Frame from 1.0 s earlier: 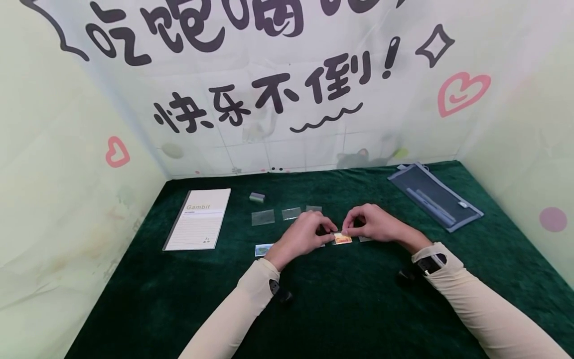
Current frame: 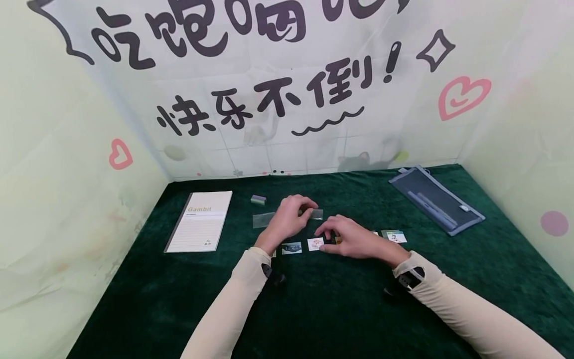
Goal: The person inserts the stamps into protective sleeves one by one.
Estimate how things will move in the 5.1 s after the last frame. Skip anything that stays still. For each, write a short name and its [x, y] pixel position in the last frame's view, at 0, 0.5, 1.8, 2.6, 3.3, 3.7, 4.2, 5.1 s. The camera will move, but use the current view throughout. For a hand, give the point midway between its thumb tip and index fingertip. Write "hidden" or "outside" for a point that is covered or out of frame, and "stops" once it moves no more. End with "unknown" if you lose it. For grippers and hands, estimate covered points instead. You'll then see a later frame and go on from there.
white stamp with red picture: [316, 243] [316, 240] [323, 213] stops
left hand: [317, 209] [318, 214] [308, 216] [309, 216] [306, 215] [307, 215] [308, 216] [310, 218]
right hand: [319, 243] [321, 240] [328, 213] stops

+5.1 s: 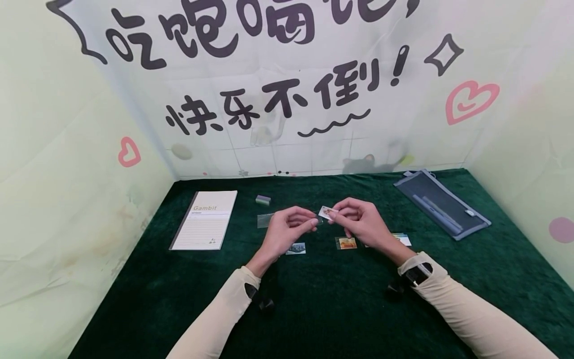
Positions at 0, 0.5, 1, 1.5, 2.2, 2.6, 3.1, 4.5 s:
white stamp with red picture: [326, 213] [325, 218] [324, 221] [323, 222] [321, 222] [319, 223] [319, 223] [324, 243]
clear plastic sleeve: [314, 220] [312, 220] [311, 221] [312, 222] [315, 222] [315, 223] [316, 223] [322, 243]
left hand: [316, 218] [315, 217] [316, 217] [317, 219] [317, 219] [318, 220] [319, 221] [319, 237]
right hand: [334, 214] [331, 218] [330, 221] [330, 219] [329, 221] [328, 222] [328, 223] [328, 239]

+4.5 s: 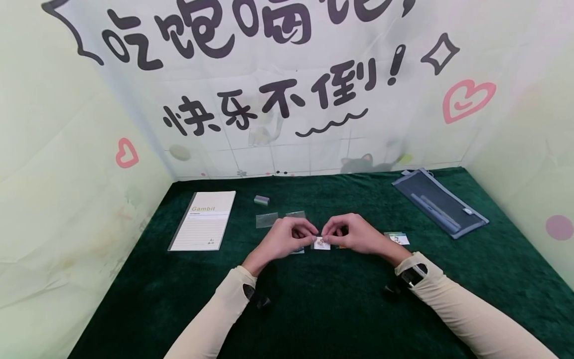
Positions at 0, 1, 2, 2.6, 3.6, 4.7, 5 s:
dark blue landscape stamp: [299, 251] [299, 251] [299, 251] [295, 247] [313, 218] [313, 214] [313, 213]
left hand: [317, 237] [315, 239] [298, 213] [298, 215] [296, 212] stops
right hand: [326, 239] [325, 240] [292, 249] [296, 248] [314, 218] [318, 213] [318, 212]

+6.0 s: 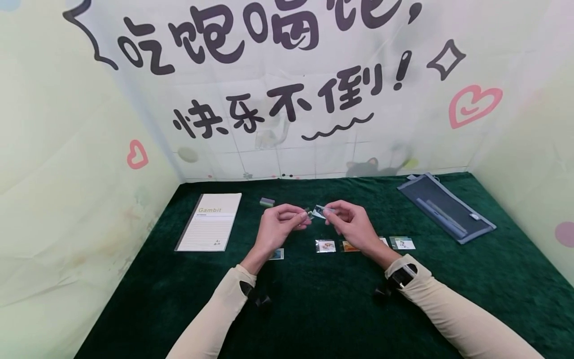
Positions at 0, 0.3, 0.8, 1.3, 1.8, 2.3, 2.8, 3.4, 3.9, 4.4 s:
dark blue landscape stamp: [320, 212] [320, 213] [317, 218] [318, 216] [317, 218] [318, 218] [317, 220] stops
right hand: [326, 210] [325, 211] [322, 217] [322, 216] [321, 219] stops

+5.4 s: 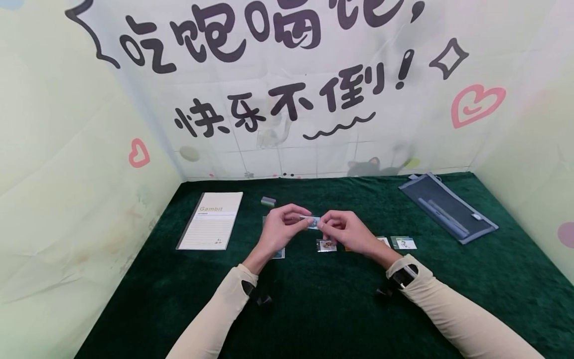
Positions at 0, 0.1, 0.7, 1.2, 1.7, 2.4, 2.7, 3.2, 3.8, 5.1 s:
dark blue landscape stamp: [312, 222] [312, 222] [309, 223] [309, 224] [308, 225] [307, 231] [304, 237] [302, 246] [300, 247] hidden
clear plastic sleeve: [308, 221] [308, 221] [307, 222] [306, 223] [306, 224] [305, 232] [303, 238] [300, 247] [299, 247] hidden
clear plastic sleeve: [265, 222] [265, 222] [265, 222] [265, 222] [265, 222] hidden hidden hidden hidden [276, 224]
left hand: [311, 217] [311, 217] [313, 217] [313, 219] [313, 220] [307, 227] [305, 233] [297, 240] [293, 230] [274, 215]
right hand: [320, 226] [320, 226] [319, 227] [318, 229] [318, 230] [316, 232] [310, 234] [305, 245] [304, 245] [281, 257]

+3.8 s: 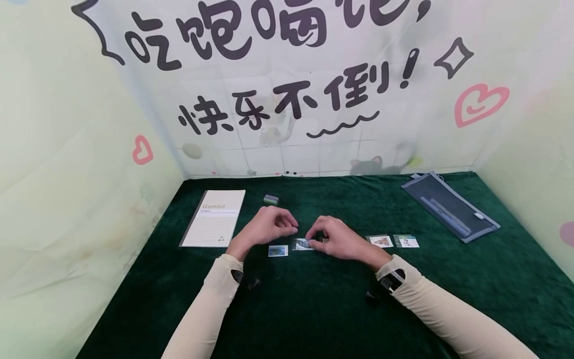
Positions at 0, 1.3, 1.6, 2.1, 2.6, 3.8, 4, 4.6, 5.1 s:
light blue bordered stamp: [278, 250] [278, 255] [278, 250] [322, 222] [333, 213] [331, 220] stops
clear plastic sleeve: hidden [280, 222] [280, 211] [299, 210] [310, 214] [311, 216] [311, 217] stops
left hand: [296, 228] [277, 213] [283, 209] [303, 212] [313, 216] [316, 219] stops
right hand: [307, 243] [285, 254] [286, 250] [327, 224] [339, 216] [337, 222] stops

